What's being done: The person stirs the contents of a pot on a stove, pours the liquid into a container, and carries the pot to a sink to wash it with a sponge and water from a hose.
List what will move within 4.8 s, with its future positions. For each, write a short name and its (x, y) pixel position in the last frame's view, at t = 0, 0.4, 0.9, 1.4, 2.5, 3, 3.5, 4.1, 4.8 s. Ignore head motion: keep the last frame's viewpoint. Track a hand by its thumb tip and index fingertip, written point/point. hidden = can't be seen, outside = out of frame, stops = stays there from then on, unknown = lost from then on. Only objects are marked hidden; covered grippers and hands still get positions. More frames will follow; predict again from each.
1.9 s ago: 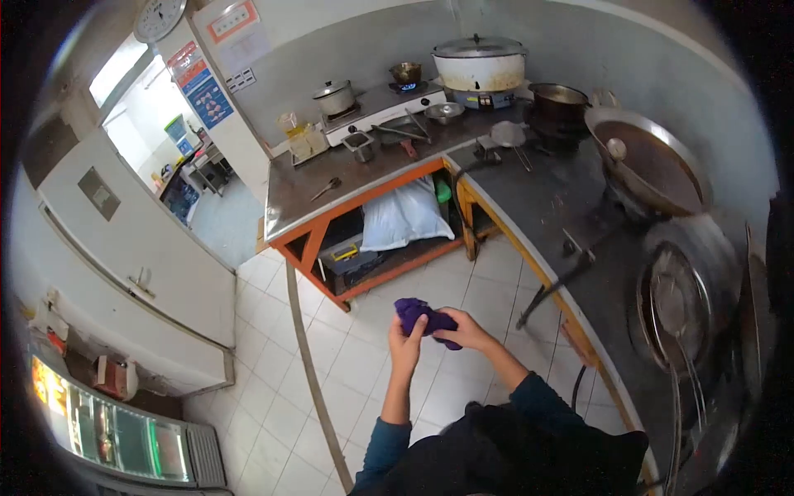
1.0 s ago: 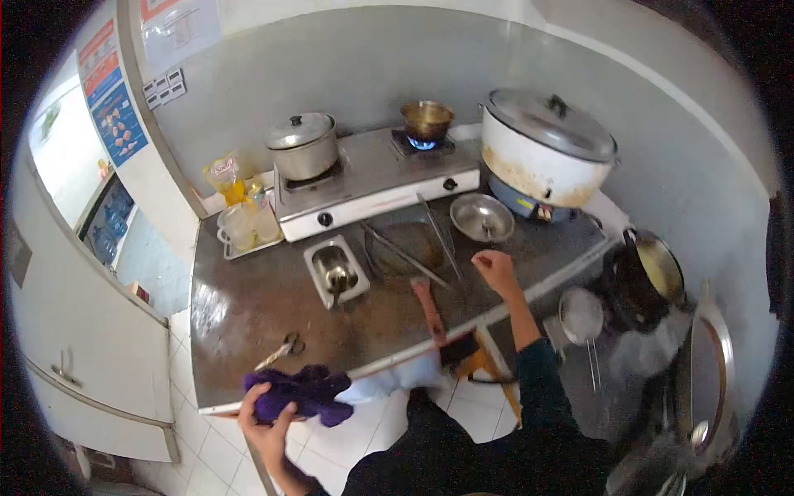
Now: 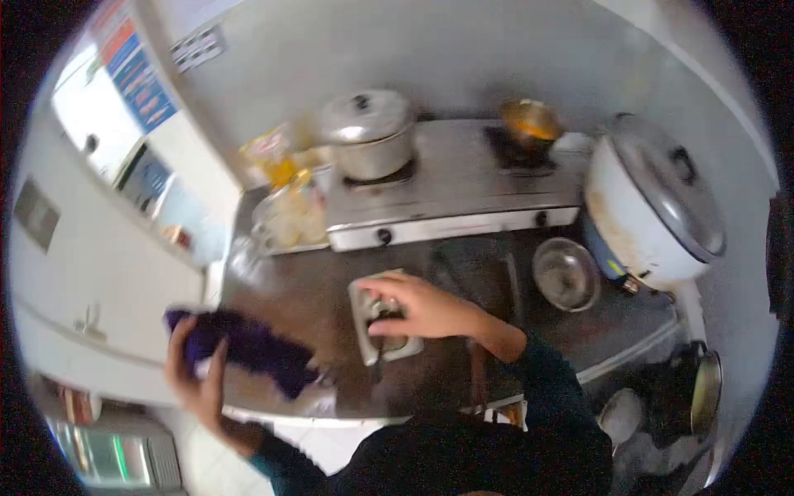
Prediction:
purple cloth: (243, 347) (237, 318) (253, 308) (266, 280) (533, 194) (543, 169) (546, 152) (537, 156) (537, 160)
left hand: (220, 347)/(192, 322) (195, 292)/(173, 274) (231, 297)/(238, 297) (256, 270)/(255, 269) (383, 263)/(381, 243) (372, 274)/(369, 258) (351, 296)/(351, 282) (352, 302)/(349, 291) (356, 298)/(355, 289)
right hand: (380, 323)/(371, 277) (240, 312)/(239, 305) (271, 271)/(272, 261) (304, 274)/(302, 268) (563, 186)/(552, 185) (563, 145)/(553, 147) (548, 160)/(564, 144) (546, 139)/(549, 126) (545, 153)/(542, 125)

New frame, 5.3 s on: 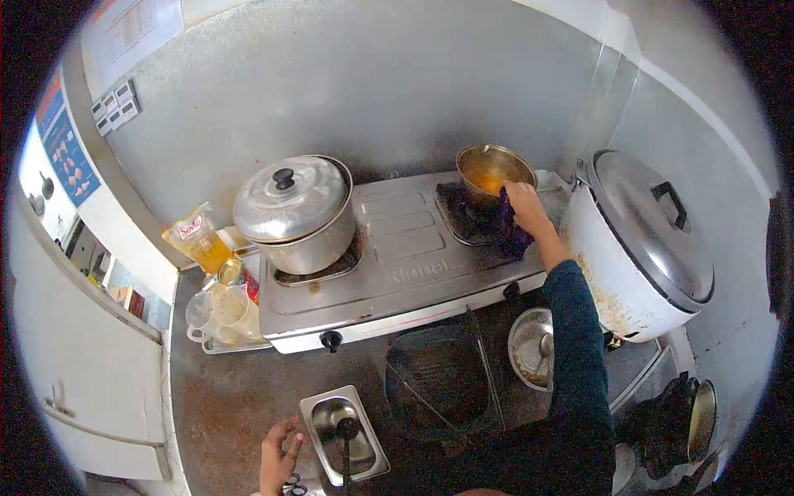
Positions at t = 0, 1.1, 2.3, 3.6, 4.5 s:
purple cloth: (511, 226) (541, 290) (433, 492) (330, 455) (286, 441)
small metal pot: (495, 176) (495, 239) (369, 477) (325, 464) (296, 458)
black spoon: (346, 456) (346, 456) (341, 449) (281, 467) (327, 465)
left hand: (303, 437)/(298, 423) (341, 495)/(324, 465) (336, 490)/(340, 480) (251, 483)/(260, 480) (305, 479)/(305, 474)
right hand: (516, 204)/(506, 183) (566, 276)/(542, 255) outside (354, 485)/(336, 478) (312, 477)/(302, 473)

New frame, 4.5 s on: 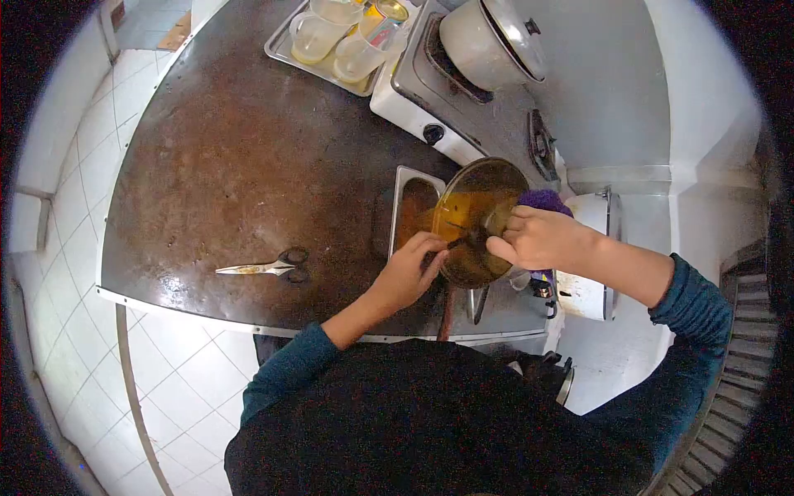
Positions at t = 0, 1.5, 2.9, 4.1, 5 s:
purple cloth: (543, 205) (564, 238) (249, 258) hidden hidden
small metal pot: (481, 223) (511, 247) (214, 175) hidden hidden
black spoon: (452, 246) (455, 260) (435, 285) hidden hidden
left hand: (438, 254)/(435, 248) (433, 288)/(436, 283) (171, 447)/(158, 439) unknown
right hand: (516, 248)/(508, 240) (523, 273)/(523, 268) (250, 238)/(242, 228) unknown

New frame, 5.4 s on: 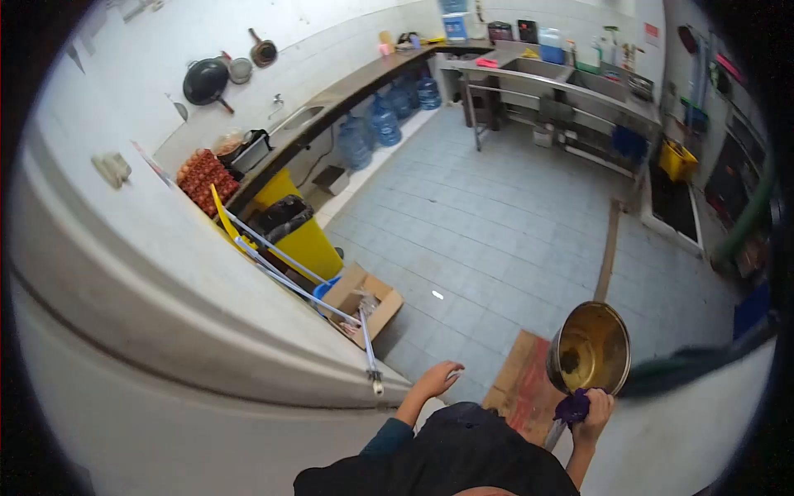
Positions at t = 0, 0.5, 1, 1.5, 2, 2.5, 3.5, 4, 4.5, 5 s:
purple cloth: (572, 408) (597, 180) (604, 115) (604, 71) (599, 95) (597, 105) (619, 116) (606, 114) (595, 113) (584, 112)
small metal pot: (589, 351) (596, 178) (611, 122) (611, 73) (600, 102) (595, 110) stops
left hand: (456, 375)/(460, 367) (494, 209)/(494, 206) (544, 126)/(544, 125) (535, 79)/(535, 79) (564, 59)/(565, 59) (576, 44)/(575, 40) (575, 48)/(571, 43) (573, 59)/(572, 58) (575, 67)/(576, 68) (575, 73)/(576, 73)
right hand: (581, 399)/(589, 395) (601, 181)/(603, 173) (607, 116)/(609, 112) (608, 69)/(608, 66) (601, 96)/(599, 93) (599, 105)/(596, 102) (625, 114)/(627, 119) (607, 113)/(613, 117) (605, 111)/(606, 117) (589, 110)/(590, 113)

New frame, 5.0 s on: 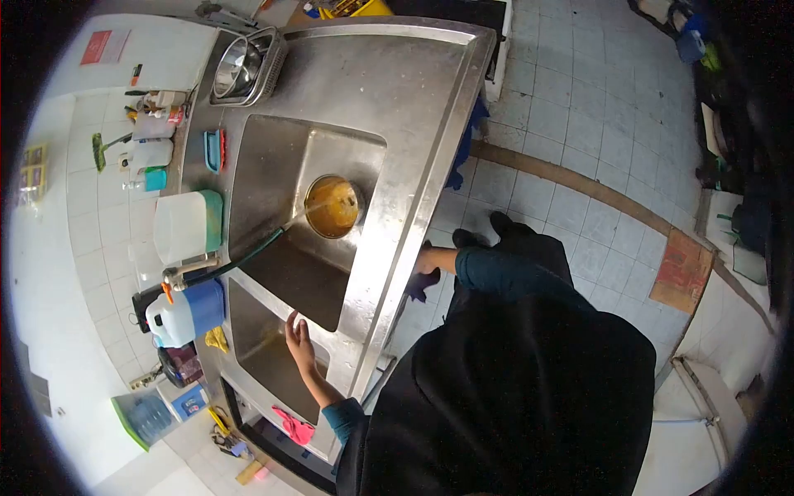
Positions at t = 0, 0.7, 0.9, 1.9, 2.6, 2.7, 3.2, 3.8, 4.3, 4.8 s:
purple cloth: (422, 283) (436, 244) hidden hidden hidden hidden hidden hidden hidden hidden
yellow sponge: hidden hidden hidden hidden (134, 274) (134, 274) (134, 274) (179, 236) (127, 271) (259, 242)
left hand: (302, 321)/(295, 312) (345, 355)/(336, 348) (337, 344)/(330, 335) (272, 235)/(271, 232) (165, 281)/(165, 289) (166, 281)/(169, 287) (168, 250)/(162, 254) (214, 236)/(215, 235) (150, 260)/(156, 255) (287, 237)/(289, 227)
right hand: (407, 266)/(403, 255) (416, 222)/(418, 197) (418, 220)/(418, 200) (300, 215)/(297, 219) (230, 215)/(236, 208) (182, 219)/(196, 207) (188, 230)/(191, 206) (202, 238)/(201, 211) (170, 223)/(188, 204) (273, 192)/(277, 195)

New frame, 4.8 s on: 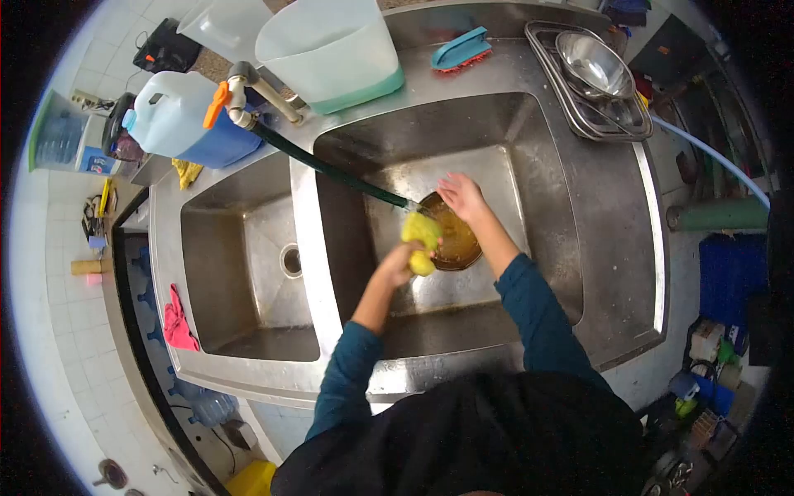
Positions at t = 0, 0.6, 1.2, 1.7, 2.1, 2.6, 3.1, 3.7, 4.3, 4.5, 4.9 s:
yellow sponge: (421, 239) hidden hidden (476, 266) (478, 261) (480, 230) (489, 238) (402, 291) (391, 310) (404, 287) (432, 265)
left hand: (421, 240)/(426, 226) (465, 250)/(460, 241) (470, 251)/(464, 242) (472, 266)/(469, 261) (474, 272)/(469, 268) (482, 239)/(479, 236) (483, 243)/(482, 237) (401, 290)/(405, 278) (392, 309)/(394, 293) (406, 288)/(407, 274) (451, 270)/(449, 266)
right hand: (452, 172)/(445, 173) (505, 219)/(500, 218) (517, 220)/(511, 219) (520, 221)/(515, 220) (510, 226)/(506, 222) (518, 226)/(513, 223) (516, 230)/(510, 226) (414, 238)/(415, 240) (433, 293)/(437, 276) (432, 292)/(431, 270) (486, 273)/(488, 269)

